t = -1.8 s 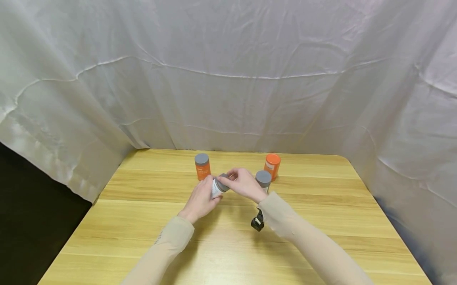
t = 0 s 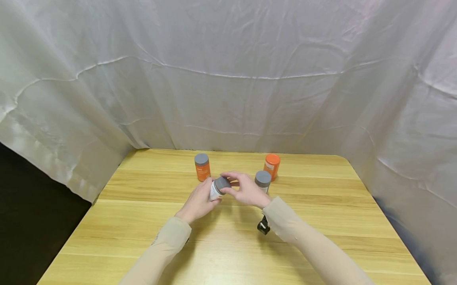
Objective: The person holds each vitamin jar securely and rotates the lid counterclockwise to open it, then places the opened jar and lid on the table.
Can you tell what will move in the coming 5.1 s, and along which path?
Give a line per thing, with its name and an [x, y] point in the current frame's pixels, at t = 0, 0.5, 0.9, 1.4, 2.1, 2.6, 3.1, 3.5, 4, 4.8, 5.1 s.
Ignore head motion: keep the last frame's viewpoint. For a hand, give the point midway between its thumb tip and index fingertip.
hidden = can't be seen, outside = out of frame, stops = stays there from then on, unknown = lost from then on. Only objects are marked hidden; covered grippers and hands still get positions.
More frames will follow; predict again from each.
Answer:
right hand: [222, 183] [223, 184] [224, 184] [226, 172] [226, 175] [226, 179] [226, 181] [224, 182] [222, 184] stops

